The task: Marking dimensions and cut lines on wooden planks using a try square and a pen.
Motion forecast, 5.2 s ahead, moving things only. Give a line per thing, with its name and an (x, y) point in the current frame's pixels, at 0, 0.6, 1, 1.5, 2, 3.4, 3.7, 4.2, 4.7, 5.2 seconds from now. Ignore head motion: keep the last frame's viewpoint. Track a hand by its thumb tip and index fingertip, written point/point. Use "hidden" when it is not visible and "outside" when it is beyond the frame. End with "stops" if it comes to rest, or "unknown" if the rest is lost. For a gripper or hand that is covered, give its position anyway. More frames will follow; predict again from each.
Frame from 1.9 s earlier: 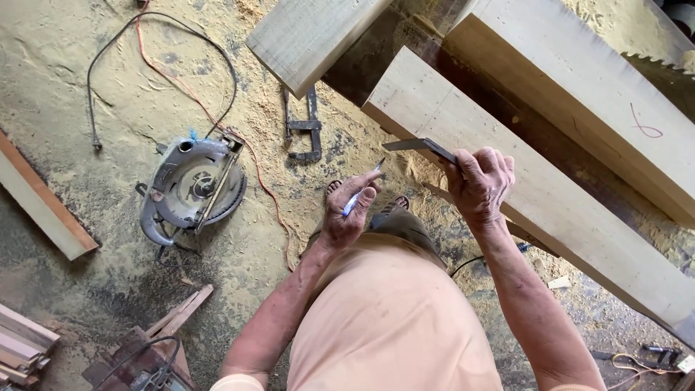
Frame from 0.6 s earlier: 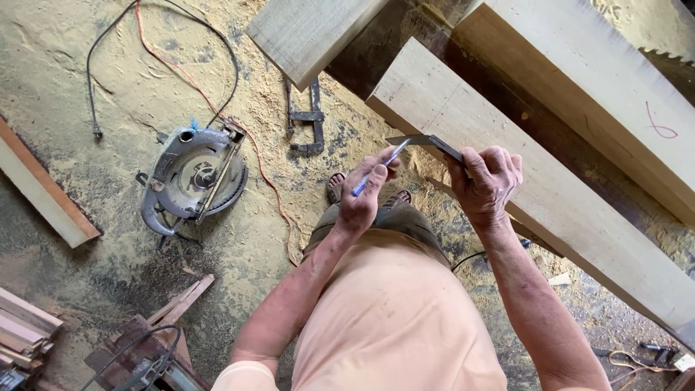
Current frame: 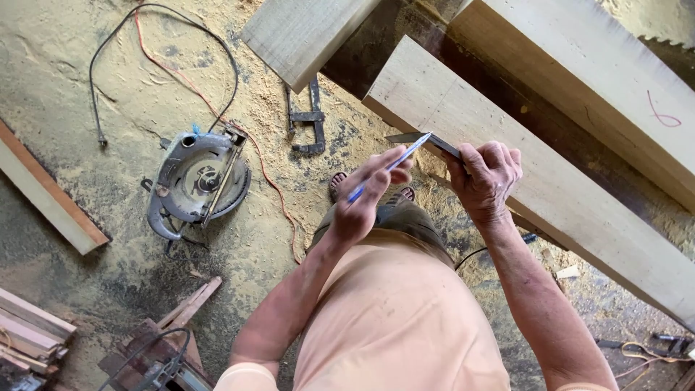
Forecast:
blue and white pen: (389, 168) (453, 211) (564, 301) (641, 378) (643, 387) (625, 332) (624, 327) (652, 350) (626, 328) outside
metal try square: (432, 141) (438, 222) (531, 295) (687, 331) (686, 327) (690, 332) (687, 329) stops
left hand: (387, 174)/(403, 152) (435, 224)/(421, 216) (522, 285)/(515, 289) (681, 331)/(675, 330) (682, 327)/(681, 323) (684, 328)/outside (680, 326)/(694, 326) stops
right hand: (445, 154)/(458, 153) (448, 238)/(454, 242) (553, 320)/(558, 313) (622, 381)/(636, 373) (642, 370)/(637, 364) (635, 325)/(637, 317) (635, 320)/(638, 313) (664, 341)/(672, 333) (633, 322)/(640, 315) outside

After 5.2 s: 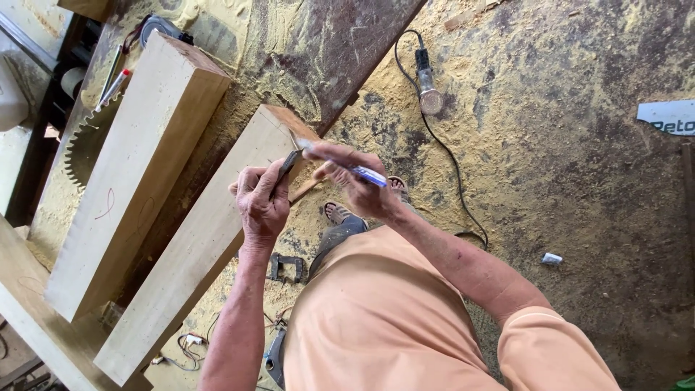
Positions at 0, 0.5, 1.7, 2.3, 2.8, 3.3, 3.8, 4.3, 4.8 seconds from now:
blue and white pen: (345, 165) (380, 183) (341, 138) (286, 97) (333, 140) (341, 194) (361, 170) (355, 158) (353, 153)
metal try square: (290, 162) (354, 194) (347, 122) (266, 88) (316, 129) (308, 201) (284, 222) (305, 177) (306, 175)
plain pale wooden plank: (197, 244) (197, 244) (212, 250) (200, 231) (222, 238) (212, 247) stops
left hand: (287, 173)/(284, 164) (298, 259)/(275, 231) unknown
right hand: (329, 165)/(316, 149) (365, 176)/(357, 172) (323, 130)/(318, 136) (281, 98)/(286, 104) (319, 134)/(316, 140) (320, 194)/(314, 172) (336, 178)/(349, 170) (325, 169)/(331, 147) (324, 159)/(325, 148)

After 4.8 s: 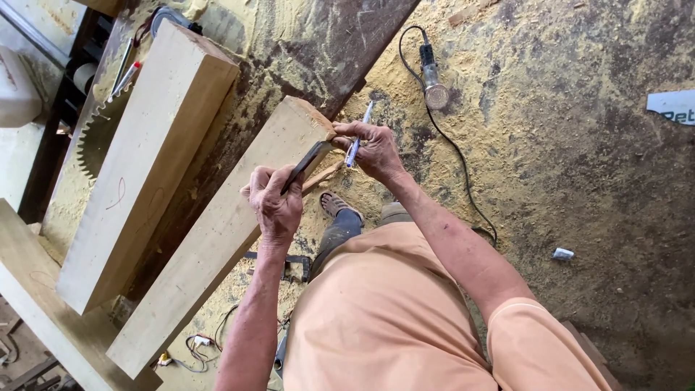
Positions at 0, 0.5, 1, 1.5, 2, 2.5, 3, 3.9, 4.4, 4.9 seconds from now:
blue and white pen: (359, 135) (381, 150) (373, 158) (371, 158) (372, 155) (367, 162) (361, 207) (200, 385) outside outside
metal try square: (313, 155) (317, 151) (316, 149) (315, 150) (316, 149) (315, 150) (338, 202) (214, 356) outside (160, 345)
left hand: (303, 172)/(296, 170) (303, 170)/(297, 167) (302, 169)/(297, 166) (303, 168)/(298, 167) (302, 168)/(297, 167) (304, 167)/(298, 166) (338, 229)/(336, 234) (197, 384)/(197, 384) outside outside
right hand: (331, 141)/(331, 130) (374, 133)/(360, 130) (359, 147)/(355, 142) (356, 147)/(351, 143) (360, 147)/(355, 139) (354, 153)/(345, 143) (328, 210)/(345, 193) outside outside (164, 337)/(156, 342)

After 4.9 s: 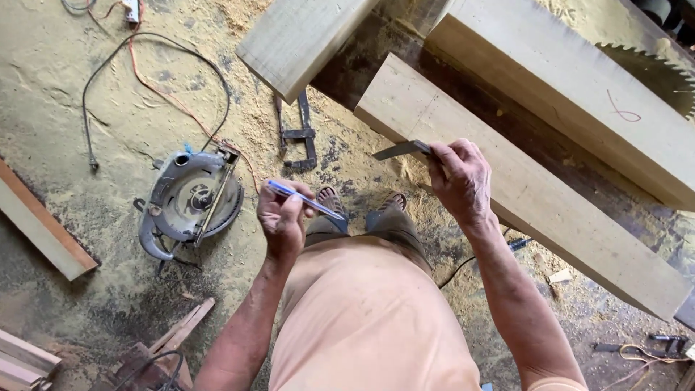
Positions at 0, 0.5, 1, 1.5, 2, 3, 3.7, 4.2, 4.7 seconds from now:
blue and white pen: (305, 201) (325, 194) (361, 169) (372, 169) (365, 173) (302, 143) (400, 41) (338, 92) hidden
metal try square: (413, 148) (412, 146) (413, 145) (412, 145) (411, 146) (487, 238) (694, 382) outside hidden
plain pale wooden plank: (523, 190) (523, 190) (523, 190) (523, 190) (523, 190) (523, 190) (525, 211) (521, 225) (509, 228)
left hand: (298, 192)/(290, 195) (324, 188)/(316, 181) (367, 174)/(369, 163) (375, 173)/(377, 160) (367, 181)/(370, 166) (307, 124)/(316, 142) (405, 50)/(417, 68) (350, 93)/(358, 107) (288, 143)/(297, 141)
right hand: (431, 157)/(429, 150) (429, 157)/(430, 151) (435, 156)/(433, 149) (434, 156)/(432, 149) (433, 155)/(431, 148) (518, 247)/(519, 240) outside outside outside

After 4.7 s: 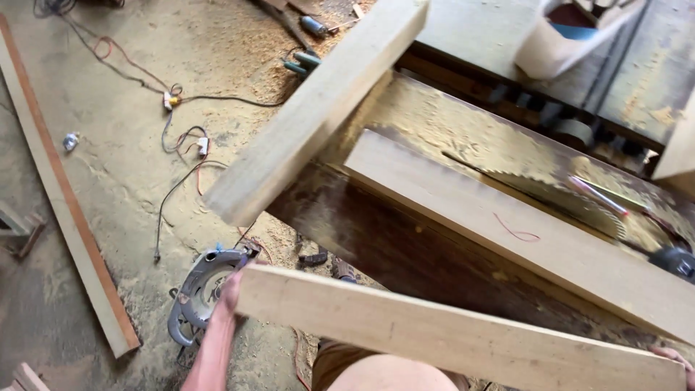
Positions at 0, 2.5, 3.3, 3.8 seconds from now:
blue and white pen: hidden (287, 233) (592, 310) (556, 240)
metal try square: hidden outside (634, 322) (560, 258)
plain pale wooden plank: (456, 337) (309, 58) stops
left hand: (251, 250)/(263, 248) (329, 235)/(342, 235) (607, 333)/(629, 317) (576, 274)/(584, 240)
right hand: outside (670, 369)/(616, 369) outside outside

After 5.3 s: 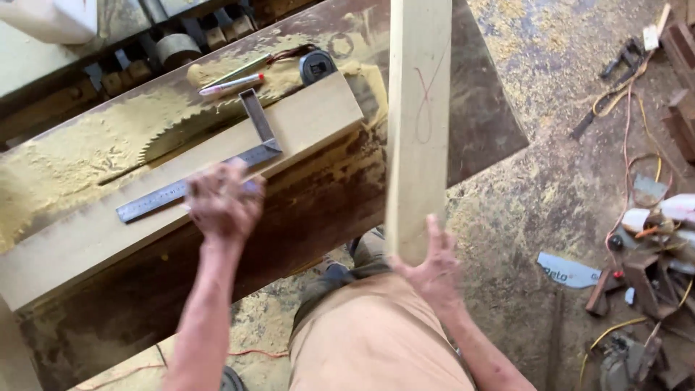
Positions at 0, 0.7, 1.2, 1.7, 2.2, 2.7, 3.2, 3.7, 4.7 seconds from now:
blue and white pen: (241, 188) (387, 252) (210, 342) (65, 381) (49, 350) (20, 336) (24, 345) (17, 346) (12, 382)
metal try square: (233, 165) (233, 165) (233, 165) (233, 165) (233, 165) (233, 165) (233, 165) (233, 165) (218, 175)
wooden plank with long red loop mark: (419, 114) (425, 107) (372, 197) (255, 252) (230, 219) (224, 236) (226, 238) (226, 236) (239, 220)
left hand: (282, 188)/(256, 170) (407, 263)/(385, 206) (257, 356)/(243, 289) (105, 366)/(27, 355) (92, 332)/(18, 327) (37, 313)/(40, 308) (39, 323)/(39, 319) (32, 322)/(33, 317) (8, 361)/outside
right hand: (384, 260)/(428, 212) (419, 269)/(394, 237) (449, 145)/(478, 128) (393, 175)/(390, 175) (373, 129)/(382, 115) (368, 135)/(368, 116) (364, 137)/(369, 116) (363, 137)/(367, 119) (257, 173)/(241, 149)

